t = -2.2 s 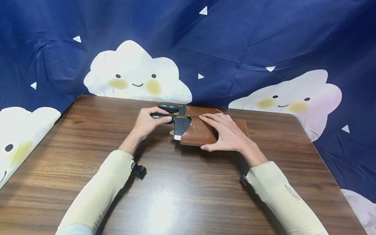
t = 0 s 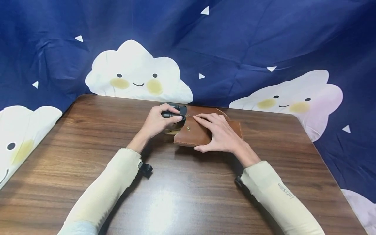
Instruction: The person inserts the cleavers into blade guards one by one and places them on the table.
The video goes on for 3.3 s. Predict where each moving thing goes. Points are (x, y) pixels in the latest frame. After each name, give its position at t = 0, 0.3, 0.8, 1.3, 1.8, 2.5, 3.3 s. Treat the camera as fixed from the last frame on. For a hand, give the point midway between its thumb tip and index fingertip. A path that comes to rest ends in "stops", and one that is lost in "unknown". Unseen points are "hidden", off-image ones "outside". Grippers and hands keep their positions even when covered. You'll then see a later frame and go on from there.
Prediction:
cleaver with black handle: (182, 118) (181, 119) (181, 119) (181, 120) (180, 123) (177, 126) (177, 128)
brown leather blade guard: (205, 133) (204, 132) (204, 132) (204, 133) (204, 135) (201, 139) (201, 142)
left hand: (184, 115) (186, 116) (186, 116) (185, 117) (185, 120) (183, 126) (182, 129)
right hand: (199, 132) (198, 132) (197, 132) (197, 133) (197, 135) (194, 139) (194, 143)

